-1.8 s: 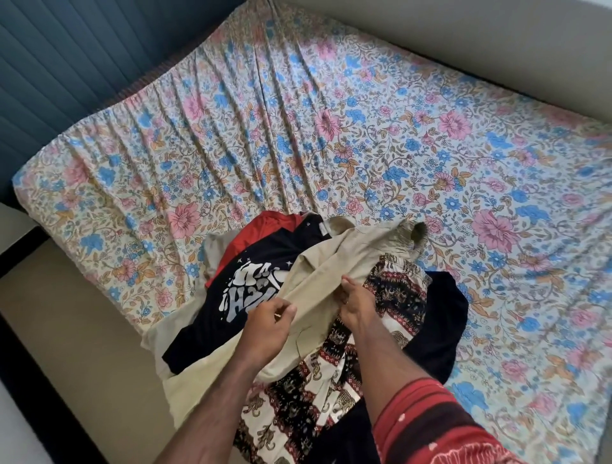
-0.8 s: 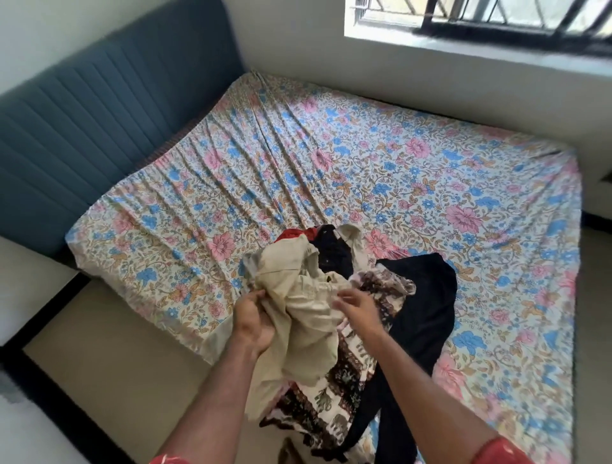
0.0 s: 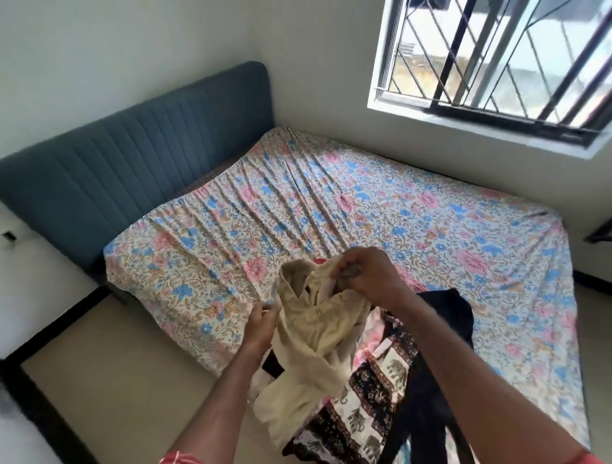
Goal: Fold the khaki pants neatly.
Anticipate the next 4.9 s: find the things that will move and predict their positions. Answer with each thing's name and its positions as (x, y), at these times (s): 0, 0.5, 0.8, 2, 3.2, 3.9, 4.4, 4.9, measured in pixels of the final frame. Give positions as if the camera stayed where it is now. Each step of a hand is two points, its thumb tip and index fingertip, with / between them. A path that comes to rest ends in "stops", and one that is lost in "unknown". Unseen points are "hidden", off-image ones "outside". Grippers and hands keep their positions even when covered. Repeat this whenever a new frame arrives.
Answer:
khaki cargo pants: (314, 335) (344, 349) (369, 340) (256, 253) (316, 256) (159, 42) (331, 276) (383, 348)
left hand: (282, 303)/(277, 309) (289, 301)/(290, 293) (281, 286)/(294, 281) (34, 140)/outside (160, 172)/(128, 193) outside (309, 327)/(310, 305) (407, 442)/(403, 440)
right hand: (345, 284)/(335, 278) (425, 277)/(398, 271) (476, 274)/(483, 257) (329, 36)/(312, 23) (371, 99)/(378, 110) outside (412, 241)/(407, 229) (480, 369)/(466, 349)

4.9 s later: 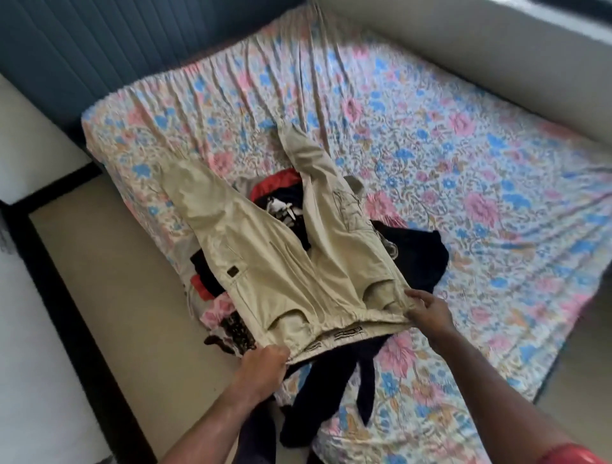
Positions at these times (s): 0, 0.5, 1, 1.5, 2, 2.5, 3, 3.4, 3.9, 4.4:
khaki cargo pants: (301, 268) (304, 269) (281, 264) (272, 266) (275, 242) (270, 242) (249, 212) (238, 214) (223, 214) (214, 190)
left hand: (283, 364)/(282, 361) (331, 346)/(336, 321) (291, 321)/(299, 317) (272, 314)/(273, 320) (276, 242)/(277, 250) (267, 183)/(272, 188) (257, 151)/(263, 164) (238, 182)/(240, 181) (221, 183)/(225, 181) (200, 143)/(214, 161)
right hand: (410, 320)/(405, 296) (390, 320)/(391, 311) (310, 342)/(296, 313) (292, 347)/(284, 335) (296, 257)/(299, 249) (303, 177)/(313, 178) (255, 167)/(257, 168) (248, 173)/(249, 172) (244, 169)/(256, 181) (199, 157)/(196, 157)

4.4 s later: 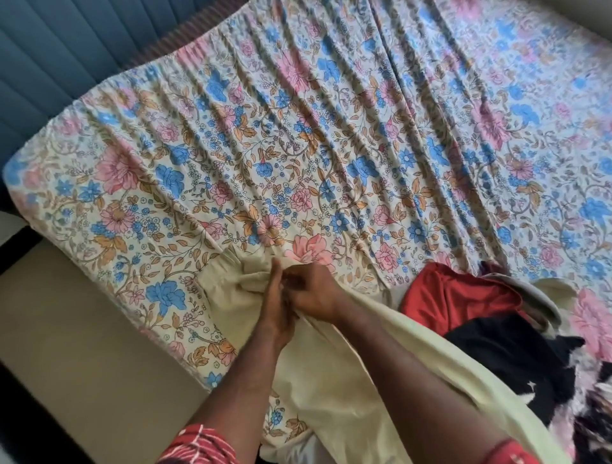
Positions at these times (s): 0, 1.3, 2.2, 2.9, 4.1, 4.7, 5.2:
khaki cargo pants: (354, 373) (303, 367) (395, 401) (423, 439) outside outside outside
left hand: (290, 257)/(306, 271) (218, 291)/(206, 291) (258, 357)/(265, 357) (354, 447)/(342, 436) outside outside outside
right hand: (292, 286)/(283, 283) (239, 269)/(256, 259) (349, 461)/(337, 437) outside outside outside outside

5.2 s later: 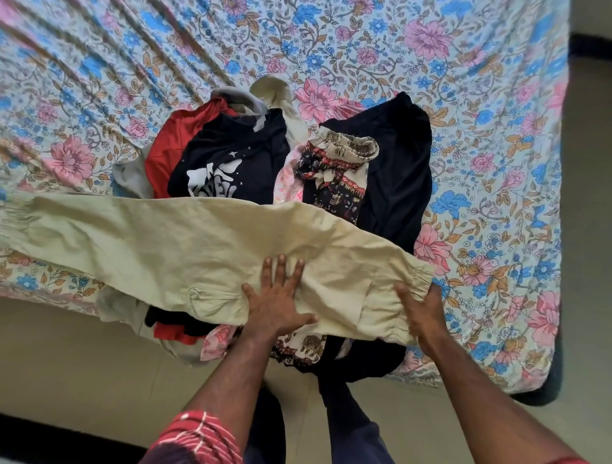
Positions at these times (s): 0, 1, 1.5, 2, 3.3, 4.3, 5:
khaki cargo pants: (234, 254) (184, 248) (149, 239) (9, 216) (298, 262) (237, 242) (190, 242)
left hand: (320, 315)/(299, 257) (96, 260)/(92, 265) (34, 235)/(35, 245) (102, 228)/(99, 206) (314, 302)/(312, 243) (310, 280)/(309, 240) (179, 229)/(194, 243)
right hand: (394, 287)/(418, 283) (130, 271)/(125, 246) (131, 266)/(130, 238) (161, 165)/(143, 185) (383, 288)/(400, 290) (284, 289)/(303, 240) (179, 238)/(211, 214)

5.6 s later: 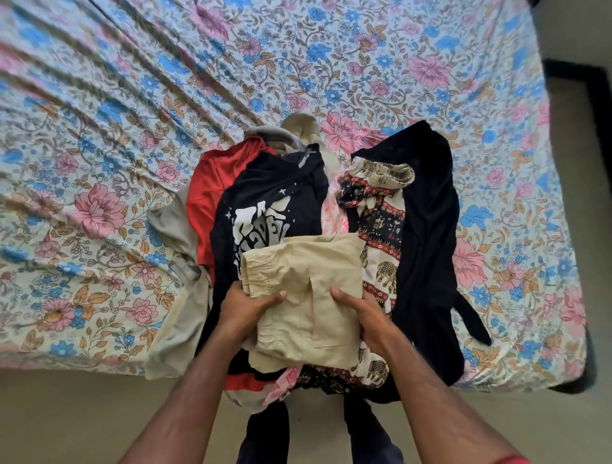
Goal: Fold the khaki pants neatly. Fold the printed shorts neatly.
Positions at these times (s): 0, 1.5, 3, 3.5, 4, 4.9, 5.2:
khaki cargo pants: (304, 298) (523, 136) (514, 146) stops
elephant-print pants: (378, 244) (378, 244) (388, 236) outside hidden hidden hidden
plain black garment: (426, 254) (426, 254) (400, 211) outside outside stops
pink patterned garment: (334, 212) (334, 212) (334, 212) (52, 371) hidden hidden hidden
left hand: (287, 298)/(270, 288) (499, 150)/(490, 119) (310, 204)/(303, 206) (31, 129)/(58, 115) (225, 152)/(259, 164) unknown
right hand: (329, 294)/(336, 287) (518, 157)/(540, 134) (352, 241)/(372, 241) unknown

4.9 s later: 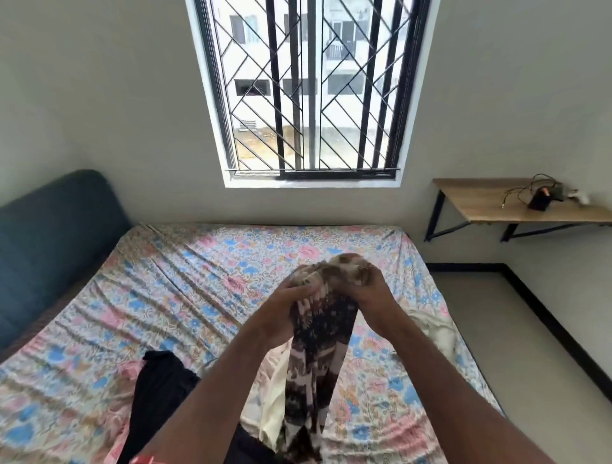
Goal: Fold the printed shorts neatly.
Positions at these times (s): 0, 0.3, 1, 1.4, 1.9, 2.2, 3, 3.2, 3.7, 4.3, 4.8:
elephant-print pants: (316, 354) (330, 356) (315, 350) (319, 326) (317, 230) (323, 155) (320, 355) (331, 392) (347, 429) (351, 436) (337, 441)
left hand: (324, 282)/(327, 277) (316, 284)/(329, 262) (265, 273)/(258, 273) (258, 251)/(262, 262) (271, 121)/(276, 126) (269, 91)/(271, 99) (293, 445)/(290, 445) outside outside outside outside
right hand: (327, 282)/(333, 260) (333, 262)/(329, 258) (378, 248)/(381, 255) (391, 233)/(393, 246) (371, 116)/(369, 124) (385, 83)/(380, 93) (384, 431)/(381, 429) outside outside outside outside

